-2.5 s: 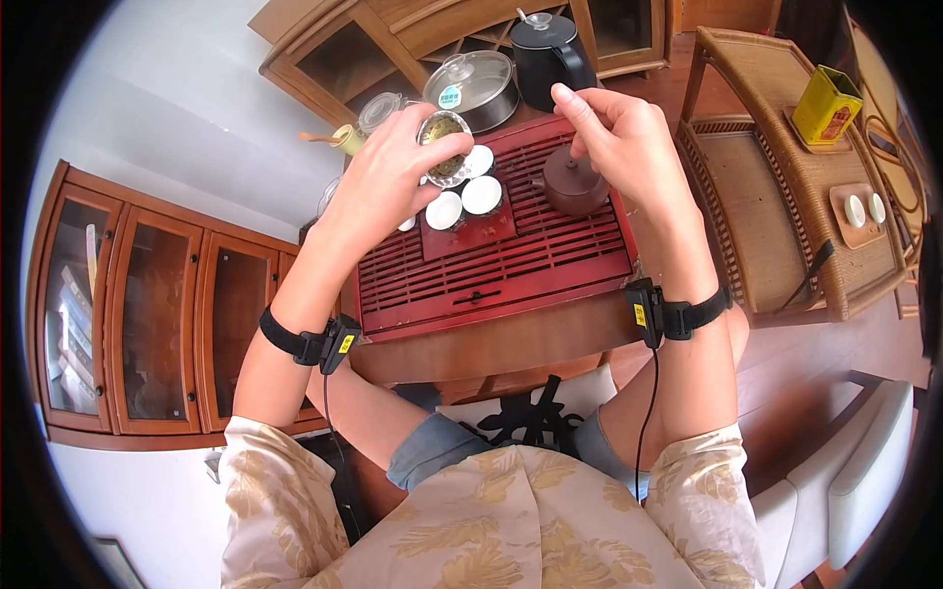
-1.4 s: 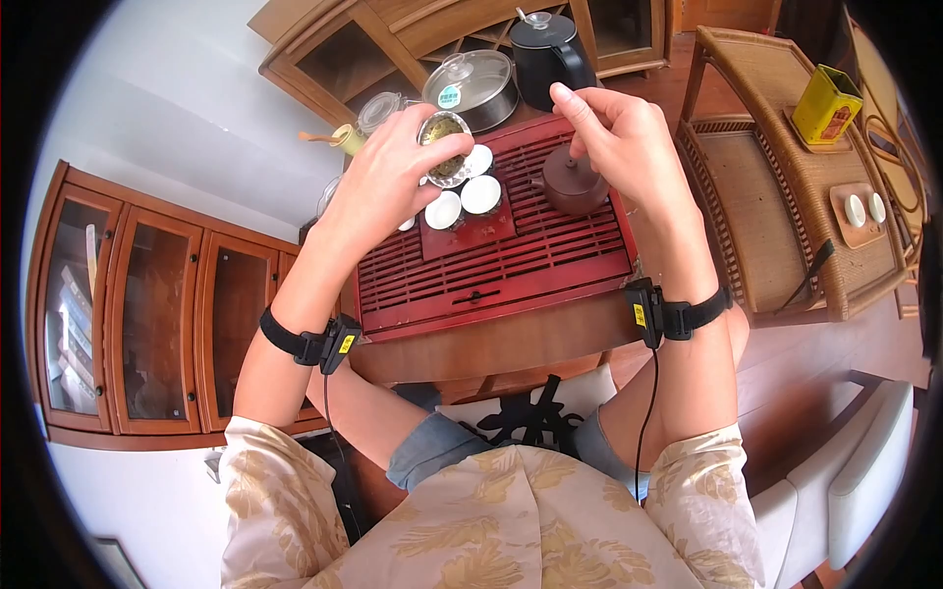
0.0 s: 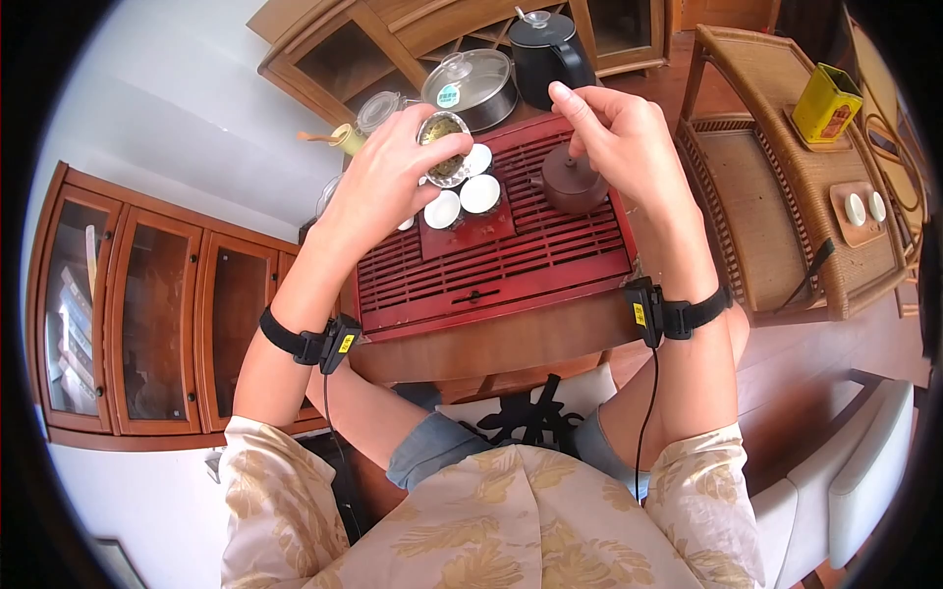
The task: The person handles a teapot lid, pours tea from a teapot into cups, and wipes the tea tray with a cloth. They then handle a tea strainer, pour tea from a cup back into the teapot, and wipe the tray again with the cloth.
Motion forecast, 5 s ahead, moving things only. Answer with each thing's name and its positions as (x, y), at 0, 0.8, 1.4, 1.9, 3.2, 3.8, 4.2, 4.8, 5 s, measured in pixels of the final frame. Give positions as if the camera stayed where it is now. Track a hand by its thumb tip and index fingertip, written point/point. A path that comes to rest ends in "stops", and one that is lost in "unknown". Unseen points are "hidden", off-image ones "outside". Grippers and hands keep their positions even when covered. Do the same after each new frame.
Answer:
yellow patterned lidded gaiwan: (443, 149) (415, 151) (399, 181) (404, 181) (401, 170) (400, 169) (401, 169) (385, 189) (361, 227)
left hand: (431, 181)/(464, 143) (425, 180)/(415, 134) (391, 214)/(413, 176) (391, 216)/(418, 177) (386, 202)/(416, 169) (386, 203)/(416, 167) (386, 202)/(415, 168) (403, 218)/(379, 178) (387, 247)/(351, 216)

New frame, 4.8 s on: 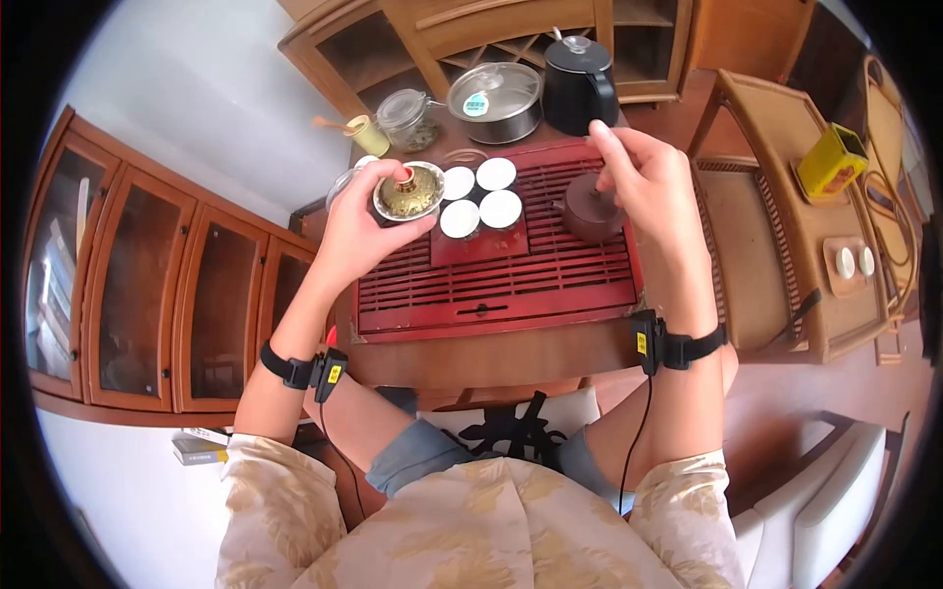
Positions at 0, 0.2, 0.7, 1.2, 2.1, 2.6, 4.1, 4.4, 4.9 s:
yellow patterned lidded gaiwan: (408, 191) (379, 226) (364, 253) stops
brown clay teapot: (592, 212) (592, 212) (592, 212) (592, 212) (595, 210) (566, 200) (550, 202) stops
brown clay teapot lid: (594, 197) (594, 197) (594, 197) (594, 197) (594, 197) (594, 197) (592, 162) (544, 161) (544, 161)
left hand: (424, 223)/(405, 179) (402, 250)/(370, 213) (382, 273)/(352, 247) (374, 280)/(343, 250) (171, 214)/(192, 228) (168, 221)/(193, 228) (168, 215)/(193, 210) (172, 213)/(198, 217) (203, 201)/(220, 205)
right hand: (592, 129)/(594, 147) (593, 129)/(597, 145) (602, 124)/(597, 147) (603, 129)/(599, 146) (635, 196)/(644, 196) (596, 218)/(615, 223) (599, 160)/(605, 148) (560, 151)/(568, 125) (499, 237)/(498, 183)

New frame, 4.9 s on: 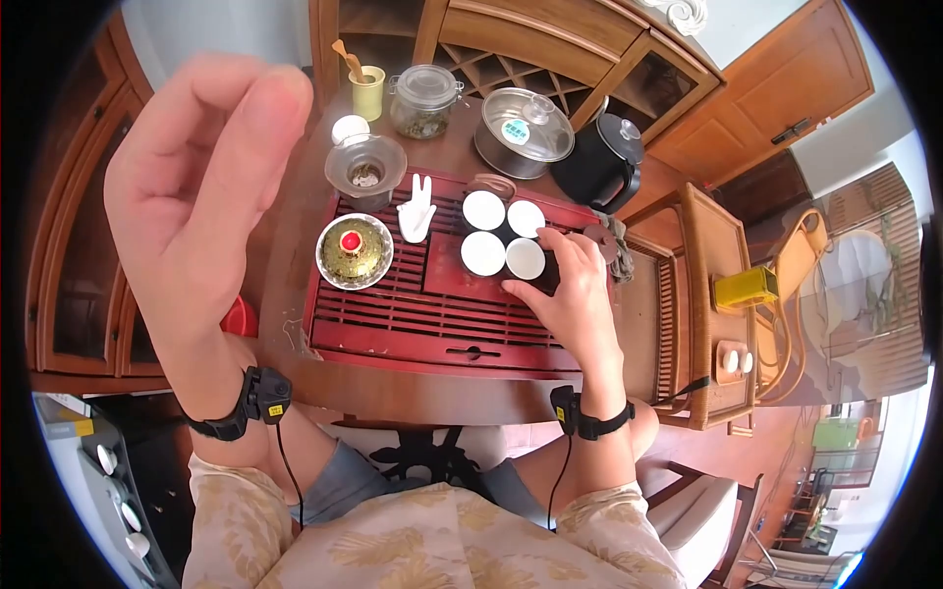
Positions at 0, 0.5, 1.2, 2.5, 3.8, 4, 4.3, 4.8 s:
small white-lined teacup: (525, 259) (580, 246) (618, 265) (530, 262) stops
small white-lined teacup: (483, 253) (483, 253) (483, 253) (483, 253) (614, 248) (633, 263) (620, 264) (599, 264)
left hand: (253, 79)/(279, 109) (225, 82)/(248, 111) (216, 82)/(237, 79) (229, 73)/(254, 102) (215, 71)/(240, 95) (232, 85)/(252, 69) (232, 87)/(251, 72) (220, 78)/(247, 101)
right hand: (515, 286)/(542, 236) (561, 265)/(587, 227) (608, 286)/(623, 241) (523, 284)/(540, 241) (592, 267)/(621, 222) (617, 281)/(639, 239) (610, 285)/(630, 243) (594, 282)/(605, 236)

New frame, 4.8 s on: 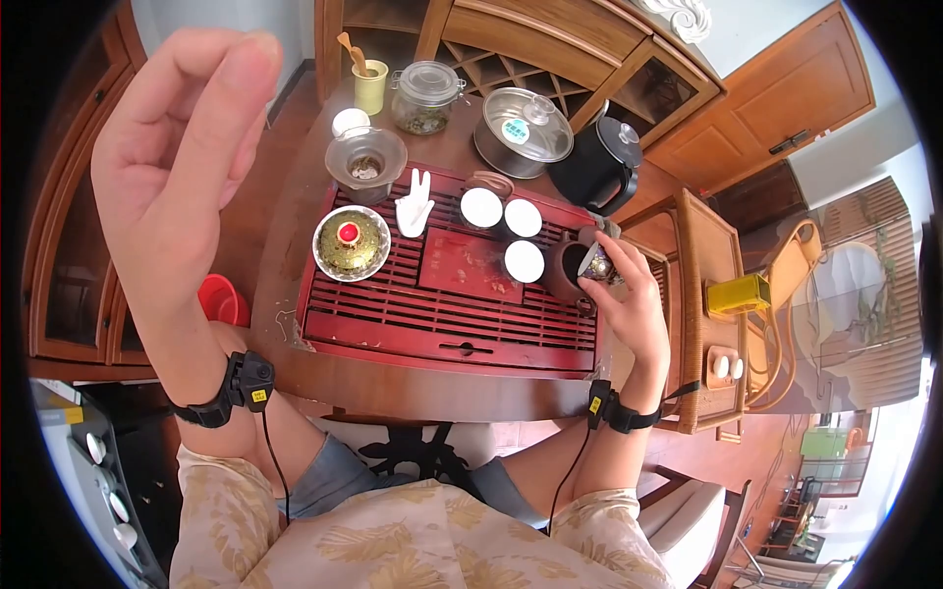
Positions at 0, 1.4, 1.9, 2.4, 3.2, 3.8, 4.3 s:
small white-lined teacup: (595, 264) (462, 256) stops
small white-lined teacup: (482, 208) (459, 207) (464, 200) (613, 251) (597, 264) (578, 264) (478, 198)
left hand: (232, 58)/(257, 83) (127, 91)/(150, 92) (110, 98)/(132, 100) (88, 111)/(124, 104) (90, 105)/(127, 98) (85, 110)/(121, 102) (84, 110)/(115, 100)
right hand: (589, 282)/(601, 237) (472, 225)/(494, 184) (469, 217)/(489, 179) (603, 262)/(623, 227) (596, 279)/(609, 235) (600, 273)/(581, 232) (483, 220)/(491, 177)

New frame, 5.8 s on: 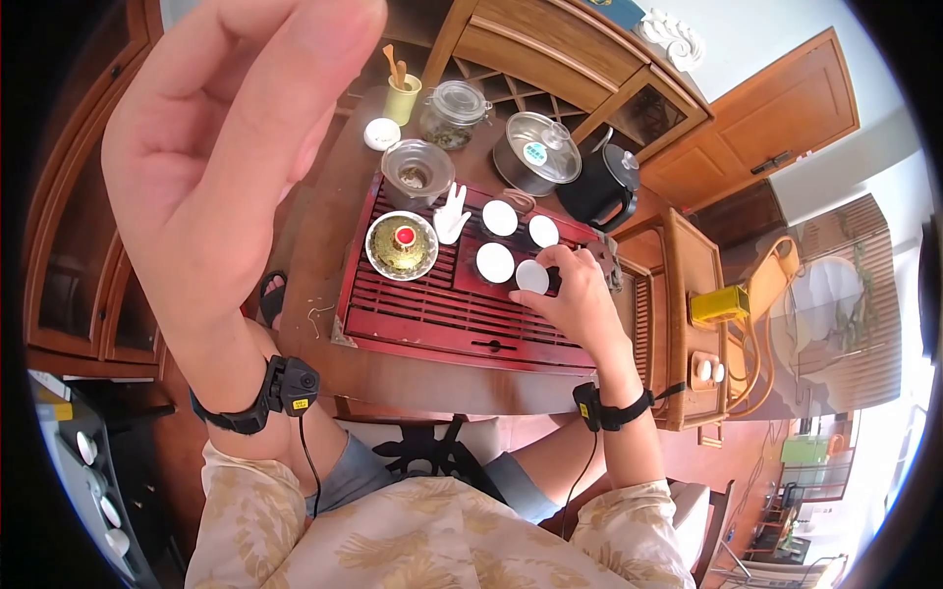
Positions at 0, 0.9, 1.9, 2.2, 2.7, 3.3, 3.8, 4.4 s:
small white-lined teacup: (544, 231) (534, 235) (524, 244) stops
left hand: (277, 41)/(304, 72) (237, 54)/(270, 75) unknown
right hand: (524, 291)/(545, 261) (529, 238)/(533, 216) (510, 211)/(499, 202) (539, 227)/(533, 212) (518, 300)/(544, 252) (536, 235)/(537, 220) (543, 240)/(541, 225) (511, 303)/(546, 247)

